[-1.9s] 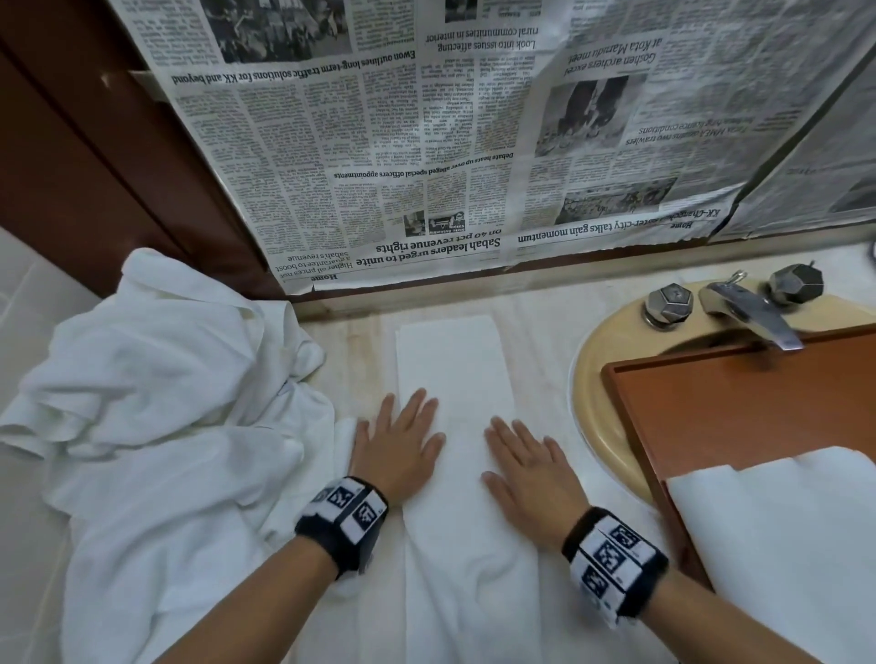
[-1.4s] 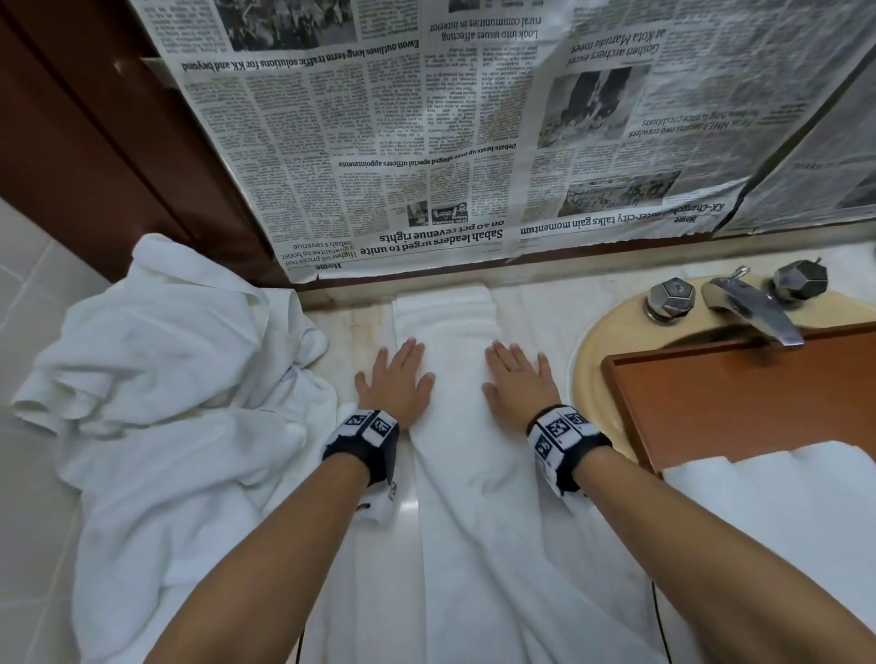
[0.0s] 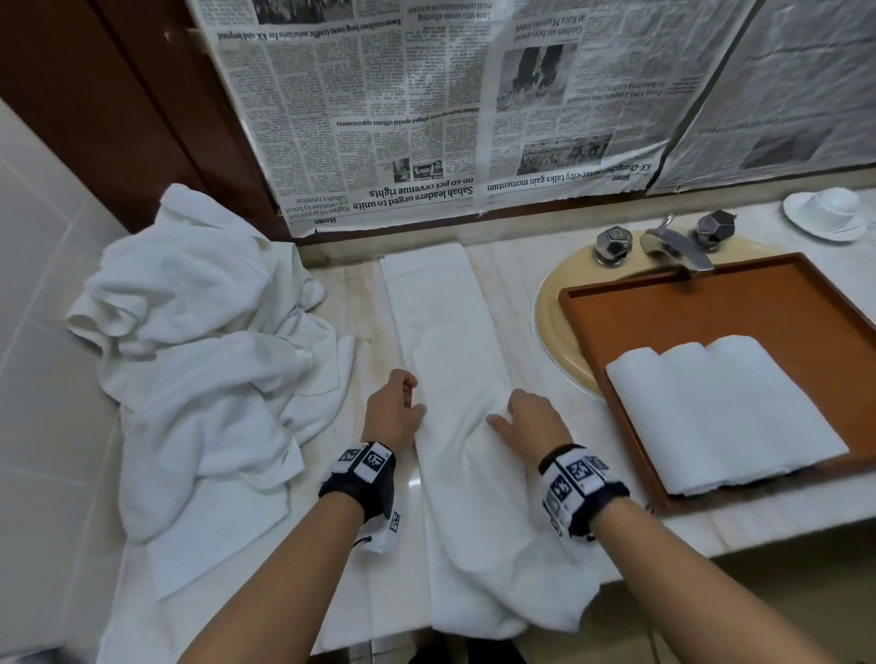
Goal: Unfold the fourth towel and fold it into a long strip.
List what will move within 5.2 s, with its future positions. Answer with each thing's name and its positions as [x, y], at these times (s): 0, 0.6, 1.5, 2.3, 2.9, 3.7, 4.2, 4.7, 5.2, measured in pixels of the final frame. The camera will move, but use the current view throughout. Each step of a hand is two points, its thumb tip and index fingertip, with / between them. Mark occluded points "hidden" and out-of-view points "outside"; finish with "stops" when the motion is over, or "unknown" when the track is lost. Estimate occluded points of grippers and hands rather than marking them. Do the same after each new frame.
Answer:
white towel: [468, 438] [470, 432] [469, 441] [468, 418] [469, 418] [471, 432] [468, 439] [477, 437] [478, 441]
left hand: [418, 405]/[412, 387] [424, 402]/[414, 386] [439, 391]/[432, 361] [435, 352]/[424, 326] [450, 420]/[444, 397] [446, 442]/[440, 406] [458, 505]/[444, 466] [454, 516]/[441, 474] [455, 522]/[443, 479]
right hand: [493, 416]/[512, 413] [523, 410]/[530, 413] [458, 394]/[453, 363] [464, 337]/[459, 311] [498, 465]/[502, 436] [464, 594]/[462, 576] [520, 609]/[510, 561] [560, 605]/[570, 598] [579, 605]/[589, 605]

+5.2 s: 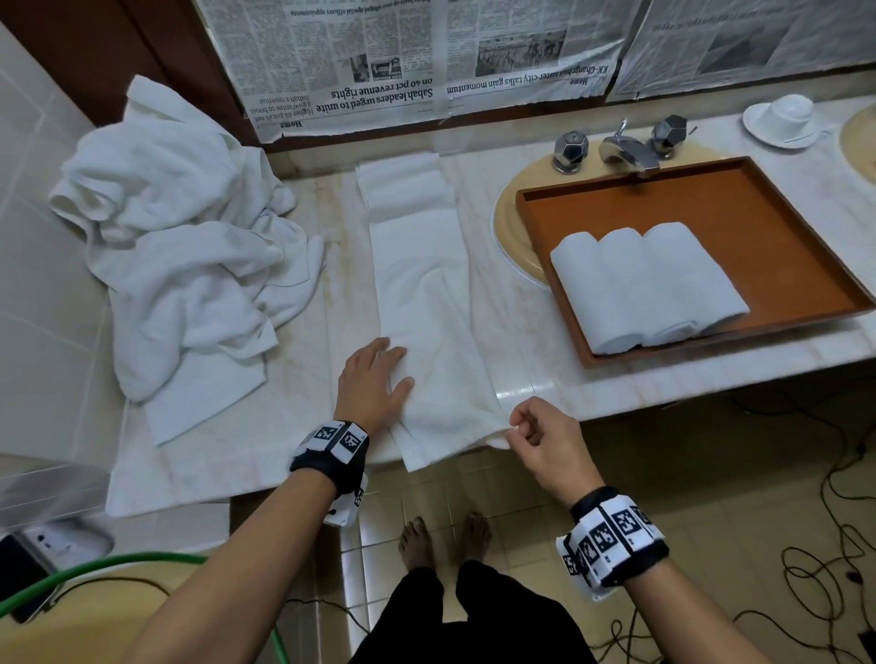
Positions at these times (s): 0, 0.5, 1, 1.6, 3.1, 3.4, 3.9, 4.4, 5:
white towel: [427, 309] [425, 316] [421, 316] [423, 317] [443, 315] [448, 315] [441, 309] [438, 311] [427, 306]
left hand: [409, 380]/[402, 352] [409, 405]/[392, 379] [380, 395]/[379, 383] [380, 374]/[374, 379] [417, 345]/[403, 341] [418, 346]/[400, 342] [434, 319]/[429, 291] [431, 302]/[431, 275] [404, 262]/[396, 238]
right hand: [508, 433]/[513, 429] [467, 422]/[482, 401] [456, 394]/[460, 397] [474, 317]/[477, 330] [488, 346]/[493, 346] [498, 355]/[513, 358] [452, 328]/[452, 302] [446, 313]/[447, 286] [420, 259]/[420, 239]

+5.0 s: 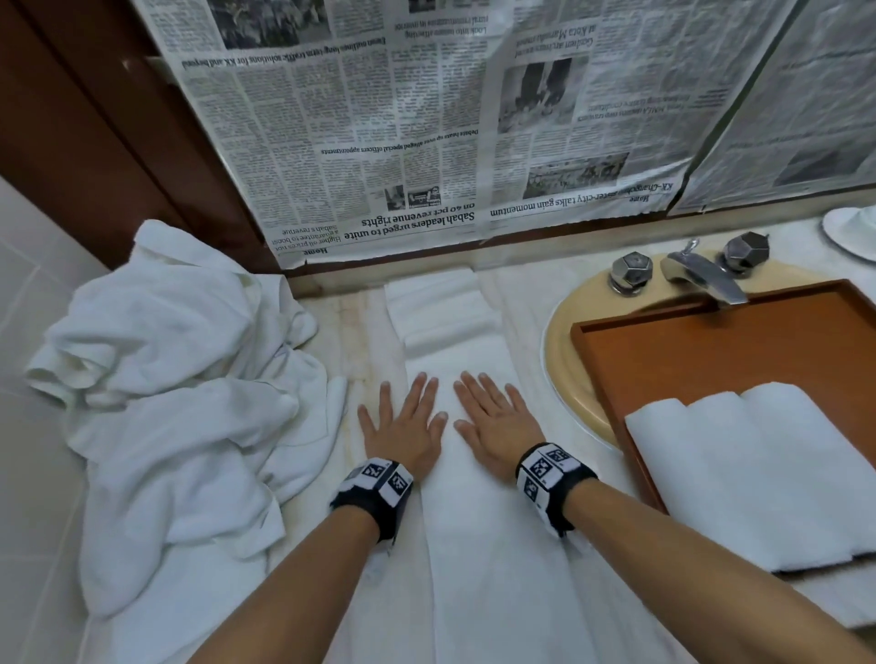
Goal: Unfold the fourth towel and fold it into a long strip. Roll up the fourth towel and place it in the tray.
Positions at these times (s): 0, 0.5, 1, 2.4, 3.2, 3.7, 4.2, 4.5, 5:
white towel: [468, 472] [469, 445] [473, 456] [479, 470] [486, 495] [487, 484] [490, 481] [487, 470] [485, 467]
left hand: [441, 413]/[431, 379] [427, 367]/[416, 339] [421, 442]/[415, 408] [461, 623]/[453, 574] outside [480, 635]/[473, 622] outside/[486, 656] [484, 629]/[472, 609] [500, 647]/[476, 611]
right hand: [462, 420]/[458, 381] [471, 360]/[476, 334] [513, 439]/[520, 399] [558, 631]/[551, 577] outside [577, 628]/[557, 608] outside/[568, 642] [563, 589]/[549, 572] [561, 613]/[549, 581]

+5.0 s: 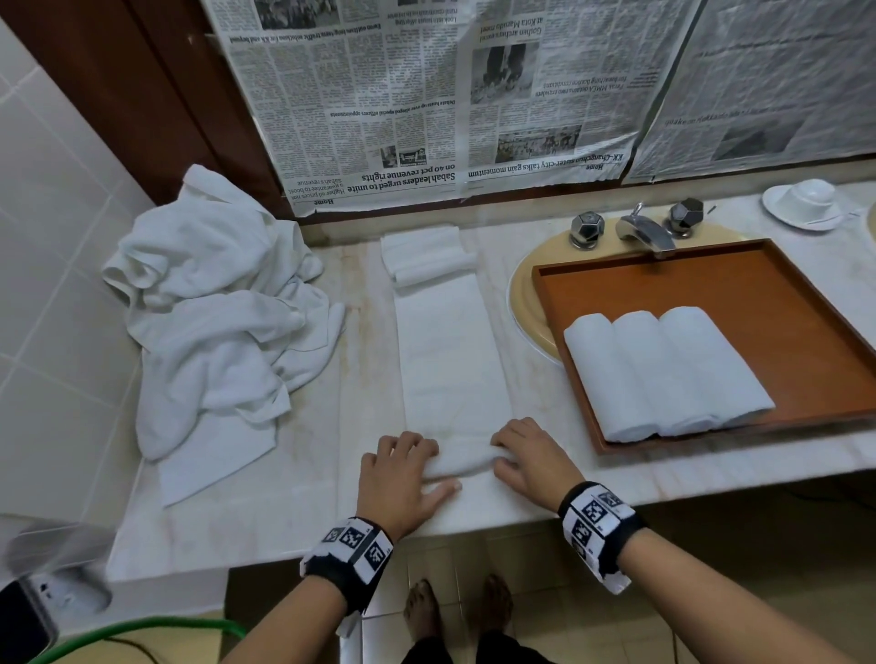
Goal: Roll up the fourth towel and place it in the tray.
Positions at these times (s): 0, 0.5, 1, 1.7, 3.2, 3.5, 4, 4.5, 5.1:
white towel: [448, 359] [450, 357] [451, 354] [449, 357] [452, 363] [449, 364] [454, 374] [453, 375] [453, 393]
left hand: [450, 483]/[435, 464] [430, 447]/[429, 432] [451, 464]/[442, 448] [460, 474]/[449, 445] [465, 468]/[448, 440] [463, 451]/[451, 438] [458, 449]/[443, 437] [460, 444]/[451, 444] [468, 477]/[454, 453]
right hand: [498, 461]/[493, 447] [494, 448]/[490, 441] [492, 447]/[487, 428] [476, 454]/[482, 438] [482, 450]/[476, 422] [489, 475]/[485, 442] [482, 468]/[477, 432] [481, 463]/[481, 431] [485, 487]/[473, 446]

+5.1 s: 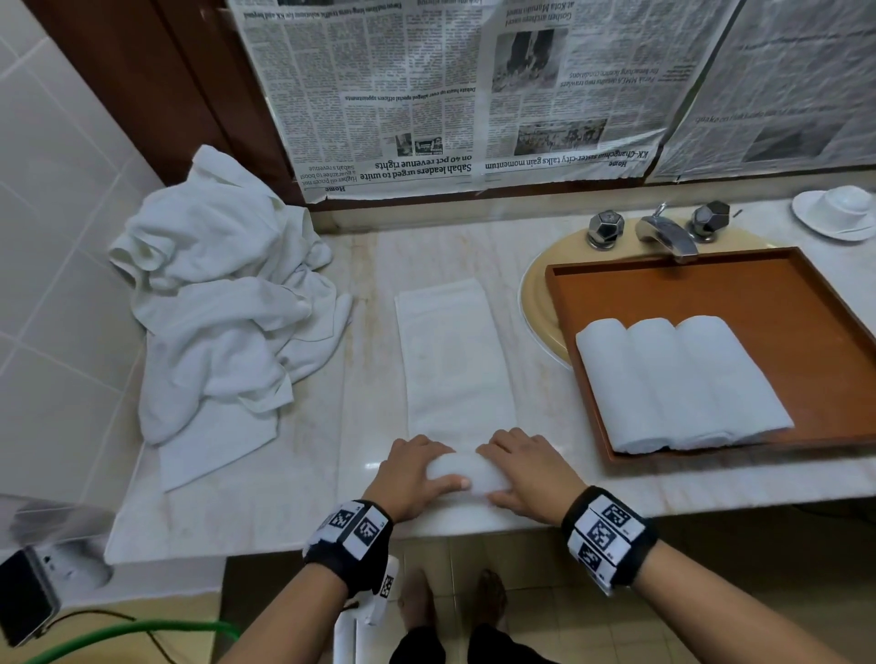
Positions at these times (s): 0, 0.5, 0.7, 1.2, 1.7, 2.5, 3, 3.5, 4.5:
white towel: [458, 393] [458, 397] [461, 393] [462, 392] [459, 409] [459, 411] [458, 406] [454, 431] [464, 434]
left hand: [470, 481]/[456, 454] [463, 479]/[450, 453] [467, 480]/[449, 437] [463, 462]/[448, 419] [462, 456]/[454, 448] [461, 469]/[449, 427] [463, 459]/[447, 413] [466, 471]/[442, 444] [466, 473]/[452, 429]
right hand: [487, 491]/[476, 448] [481, 483]/[485, 451] [472, 462]/[485, 457] [471, 465]/[473, 434] [477, 488]/[475, 442] [469, 472]/[471, 444] [469, 464]/[473, 418] [491, 500]/[485, 451] [472, 473]/[477, 453]

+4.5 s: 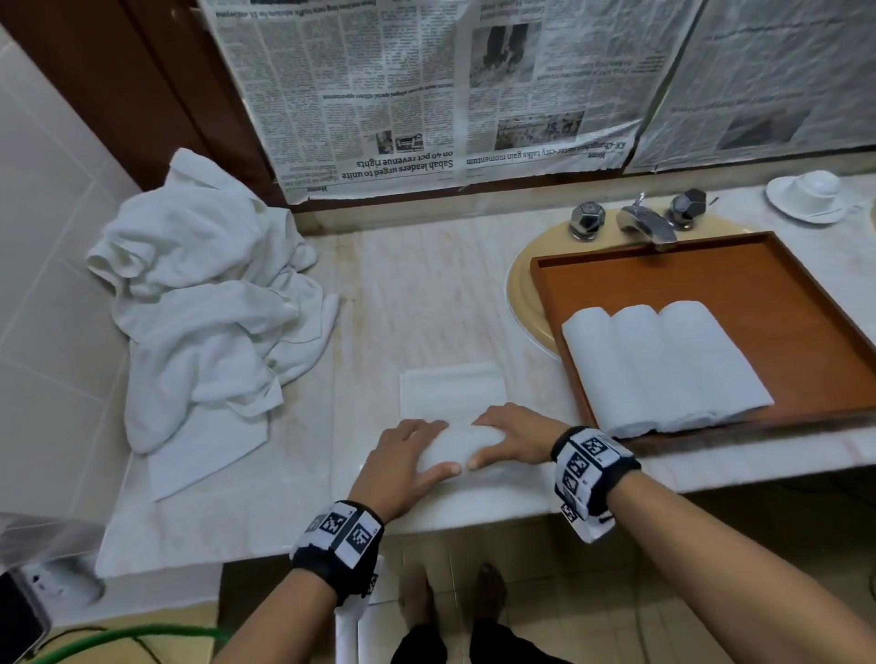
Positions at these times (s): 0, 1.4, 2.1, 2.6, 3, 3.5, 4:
white towel: [456, 427] [446, 423] [449, 414] [486, 456] [535, 427] [746, 359] [759, 349]
left hand: [460, 465]/[444, 423] [443, 420]/[424, 411] [448, 400]/[431, 387] [470, 427]/[457, 417] [529, 382]/[517, 369] [734, 284]/[718, 294] [716, 357]/[710, 306]
right hand: [465, 465]/[470, 445] [462, 425]/[472, 400] [453, 431]/[470, 392] [482, 475]/[509, 461] [540, 440]/[546, 425] [778, 360]/[772, 340] [792, 344]/[772, 350]

